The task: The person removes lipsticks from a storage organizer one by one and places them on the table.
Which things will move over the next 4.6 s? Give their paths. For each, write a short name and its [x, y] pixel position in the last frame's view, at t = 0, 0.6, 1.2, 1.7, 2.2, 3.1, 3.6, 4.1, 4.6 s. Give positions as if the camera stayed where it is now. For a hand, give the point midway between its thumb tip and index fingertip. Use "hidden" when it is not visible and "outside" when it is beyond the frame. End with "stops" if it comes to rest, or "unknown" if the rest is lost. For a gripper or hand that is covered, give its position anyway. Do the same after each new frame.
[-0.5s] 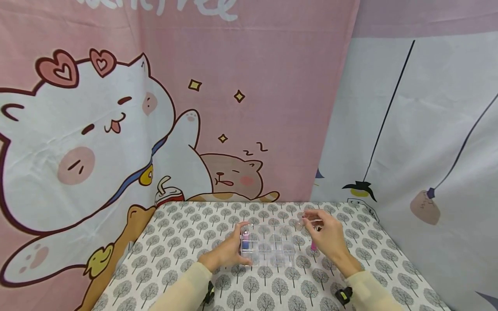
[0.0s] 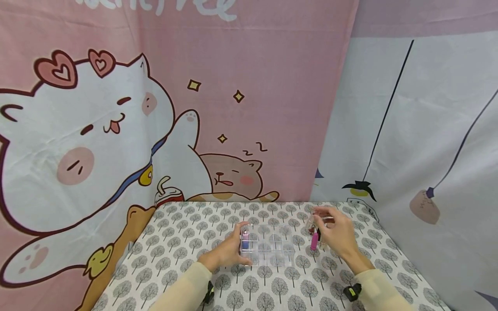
beige lipstick with clear cap: [311, 222] [325, 223] [335, 226] [335, 233] [333, 240] stops
right hand: [321, 214] [335, 214] [344, 217] [343, 226] [340, 232] [339, 235] [340, 231] [335, 225] [321, 223]

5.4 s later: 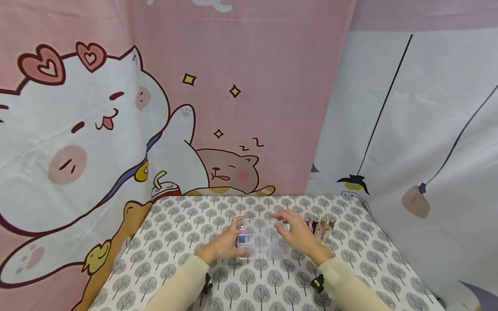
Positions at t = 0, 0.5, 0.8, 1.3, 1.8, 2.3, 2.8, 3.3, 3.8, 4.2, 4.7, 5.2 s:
right hand: [278, 221] [261, 224] [255, 227] [249, 230] [246, 232] [247, 232] [246, 231] [246, 231] [248, 230] [249, 228] [251, 226] [252, 224]

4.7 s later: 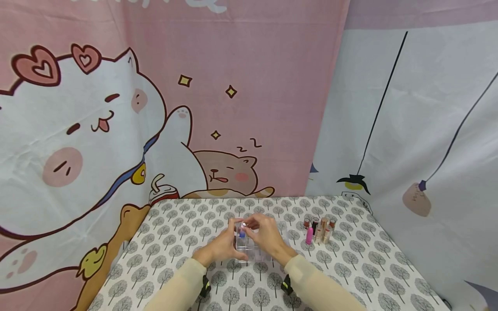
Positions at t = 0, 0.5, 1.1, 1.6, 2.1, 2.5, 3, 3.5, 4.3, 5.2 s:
blue and pink lipstick: [243, 232] [244, 230] [248, 231] [255, 230] [265, 228] [273, 229] [284, 228] [295, 228] [305, 222] [325, 215]
right hand: [249, 227] [251, 225] [255, 226] [262, 225] [272, 223] [281, 223] [292, 223] [303, 224] [314, 216] [335, 208]

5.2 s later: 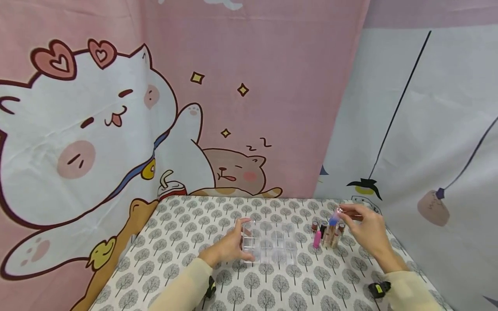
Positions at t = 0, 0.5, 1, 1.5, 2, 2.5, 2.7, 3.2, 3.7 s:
blue and pink lipstick: [335, 219] [345, 221] [348, 226] [349, 233] [346, 236] [344, 241] stops
right hand: [345, 212] [357, 214] [358, 221] [357, 228] [355, 230] [352, 235] [352, 235] [353, 234] [352, 229]

